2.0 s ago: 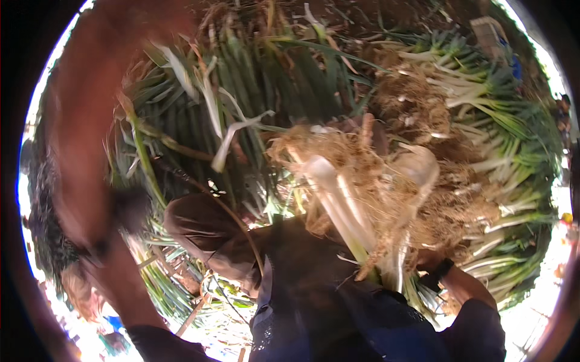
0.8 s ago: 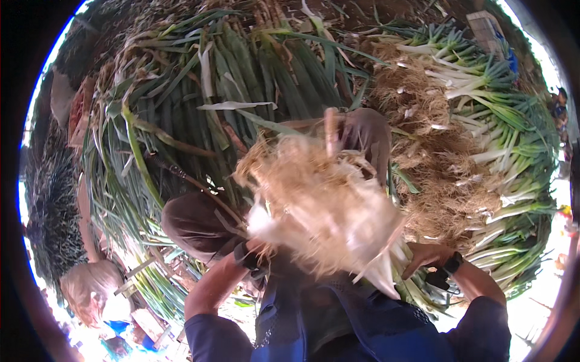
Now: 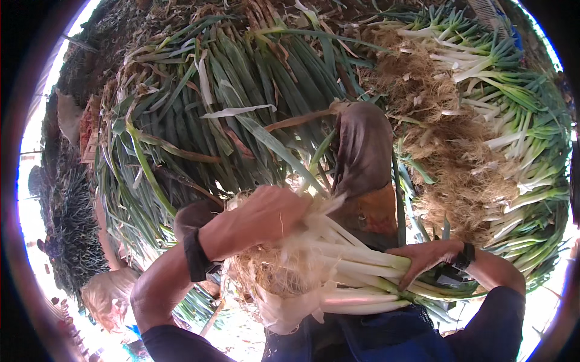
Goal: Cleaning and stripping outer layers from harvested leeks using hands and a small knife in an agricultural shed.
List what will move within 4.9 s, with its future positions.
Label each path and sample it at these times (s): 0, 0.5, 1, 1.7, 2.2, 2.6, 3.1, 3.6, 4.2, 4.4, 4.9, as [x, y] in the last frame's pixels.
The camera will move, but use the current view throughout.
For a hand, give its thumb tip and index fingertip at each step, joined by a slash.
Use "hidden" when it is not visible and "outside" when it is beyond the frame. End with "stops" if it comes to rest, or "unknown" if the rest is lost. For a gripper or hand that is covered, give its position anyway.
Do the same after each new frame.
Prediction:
bunch of peeled leeks with roots: [349, 270] [338, 250] [356, 230] [372, 219] [380, 214] [376, 213] [390, 247] [361, 233] [353, 235] [362, 234] [375, 238]
handful of stripped leek skins: [308, 186] [266, 163] [226, 125] [216, 134] [242, 139] [286, 252] hidden hidden hidden hidden hidden
scrap of leek skin: hidden hidden hidden hidden hidden hidden hidden [304, 157] [202, 105] [155, 90] hidden
left hand: [310, 222]/[297, 206] [249, 180]/[256, 168] [198, 117]/[196, 119] [191, 123]/[193, 126] [234, 150]/[239, 156] [264, 243]/[263, 241] [409, 225]/[431, 202] [298, 171]/[301, 171] [197, 123]/[194, 109] [145, 102]/[136, 81] [349, 253]/[386, 248]
right hand: [398, 294]/[378, 270] [412, 282]/[391, 260] [417, 273]/[398, 261] [415, 269]/[401, 260] [411, 266]/[398, 258] [402, 263]/[387, 256] [402, 250]/[388, 242] [397, 263]/[384, 254] [393, 269]/[382, 261] [398, 268]/[385, 259] [396, 250]/[387, 248]

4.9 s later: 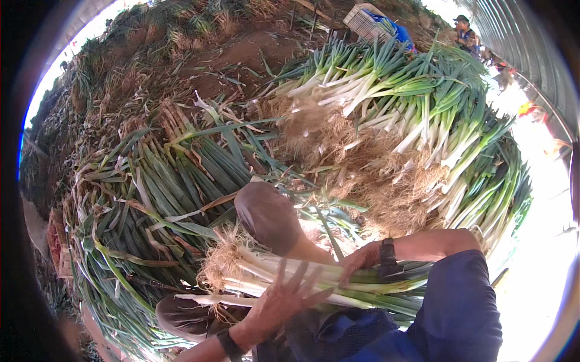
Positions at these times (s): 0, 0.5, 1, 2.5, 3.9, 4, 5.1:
bunch of peeled leeks with roots: [322, 281] [310, 276] [232, 303] [256, 270] [411, 68] [407, 72] hidden
air nozzle gun with hose: [151, 285] [151, 285] hidden hidden hidden hidden [182, 266]
left hand: [303, 301]/[330, 285] [293, 297]/[329, 294] [242, 328]/[238, 319] [212, 313]/[200, 258] [439, 68]/[406, 24] [439, 72]/[406, 28] [205, 268]/[198, 264]
right hand: [346, 282]/[342, 284] [342, 282]/[335, 283] [257, 297]/[247, 294] [297, 278]/[273, 284] [427, 69]/[435, 53] [426, 75]/[433, 63] [282, 199]/[278, 189]

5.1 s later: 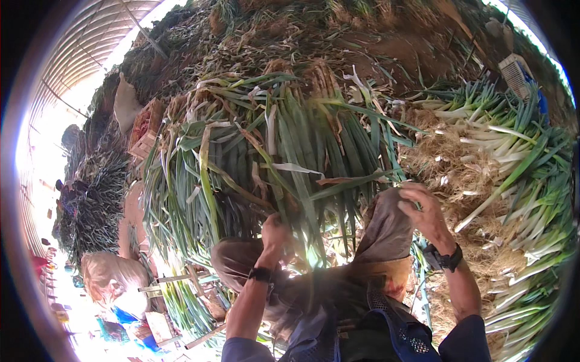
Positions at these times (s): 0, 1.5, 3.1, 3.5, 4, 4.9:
air nozzle gun with hose: [265, 208] [274, 162] [255, 167] [217, 160] [245, 149] [213, 162]
armful of unpeeled leeks: hidden [280, 148] [280, 148] [262, 162] [274, 139] [321, 146]
left hand: [286, 222]/[281, 215] [277, 214]/[279, 215] [270, 204]/[264, 190] [240, 198]/[227, 191] [286, 162]/[284, 157] [243, 213]/[249, 209]
right hand: [400, 205]/[400, 195] [284, 207]/[286, 180] [346, 183]/[352, 155] [278, 192]/[288, 177] [297, 156]/[293, 158] [357, 177]/[360, 146]

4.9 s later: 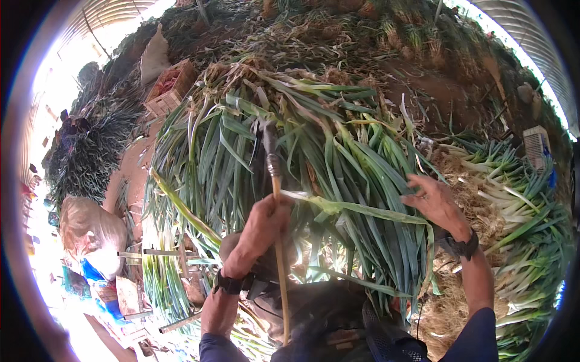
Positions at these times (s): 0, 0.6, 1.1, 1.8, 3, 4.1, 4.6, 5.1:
air nozzle gun with hose: [270, 145] [340, 194] [298, 170] [327, 154] [289, 169] [305, 161] [232, 157] [302, 171]
single leek: hidden hidden hidden hidden [304, 129] [336, 190] [282, 148] [275, 170]
left hand: [289, 208]/[294, 205] [339, 241]/[323, 205] [300, 201]/[287, 178] [327, 180]/[318, 167] [298, 198]/[280, 183] [315, 180]/[308, 179] [253, 178]/[247, 170] [306, 199]/[295, 185]
right hand: [406, 202]/[412, 174] [335, 189]/[334, 189] [336, 205]/[335, 194] [331, 224]/[331, 211] [315, 156]/[318, 138] [333, 215]/[332, 192] [278, 172]/[290, 141] [321, 170]/[339, 142]

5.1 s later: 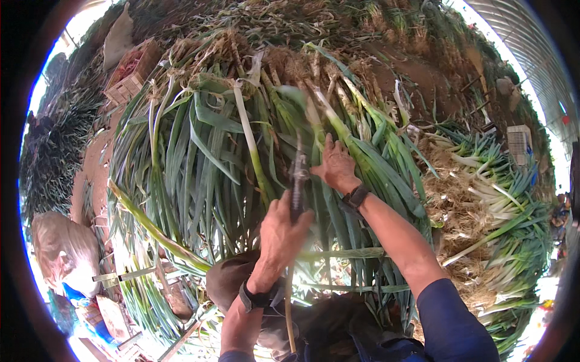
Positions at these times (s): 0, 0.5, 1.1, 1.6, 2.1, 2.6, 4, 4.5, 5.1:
air nozzle gun with hose: [299, 176] [323, 192] [328, 196] [333, 201] [326, 184] [331, 165] [343, 196] [333, 181] [326, 159]
single leek: [319, 140] [334, 170] [349, 178] [351, 170] [358, 196] [364, 219] [266, 166] stops
thick leafy leek: hidden hidden hidden hidden hidden [356, 156] [346, 150] [360, 187] [369, 214]
left hand: [307, 212]/[289, 193] [330, 227]/[318, 213] [335, 234]/[319, 216] [338, 239]/[334, 237] [338, 219]/[328, 212] [335, 196]/[319, 183] [349, 239]/[331, 216] [344, 210]/[328, 200] [337, 187]/[324, 183]
right hand: [313, 168]/[333, 135] [339, 193]/[345, 169] [368, 197]/[361, 187] [364, 185]/[356, 175] [382, 231]/[373, 216] [391, 245]/[375, 236] [348, 168]/[356, 158] [368, 205]/[376, 189] [377, 237]/[384, 221]

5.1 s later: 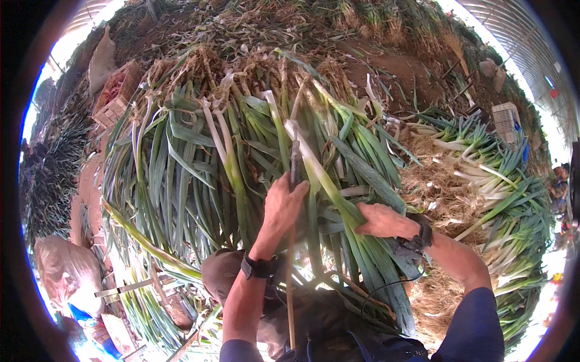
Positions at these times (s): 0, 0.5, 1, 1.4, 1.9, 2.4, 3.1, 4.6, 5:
air nozzle gun with hose: [295, 158] [244, 153] [218, 165] [232, 165] [243, 166] [208, 167] [285, 194] [248, 153] [291, 162]
thick leafy leek: [344, 208] [299, 139] [230, 170] stops
thin leek: hidden hidden [291, 141] [283, 132] [280, 147] [292, 106] [314, 175] [293, 208] [261, 193]
left hand: [307, 184]/[298, 182] [267, 197]/[249, 181] [242, 201]/[222, 183] [254, 202]/[229, 180] [264, 202]/[241, 184] [234, 192]/[217, 178] [296, 236]/[275, 212] [273, 185]/[255, 174] [301, 201]/[282, 180]
right hand: [358, 231]/[365, 214] [304, 157]/[306, 150] [291, 144]/[297, 143] [282, 138]/[288, 135] [278, 157]/[289, 156] [288, 99]/[296, 106] [308, 186]/[311, 177] [291, 225]/[293, 205] [360, 132]/[366, 122]

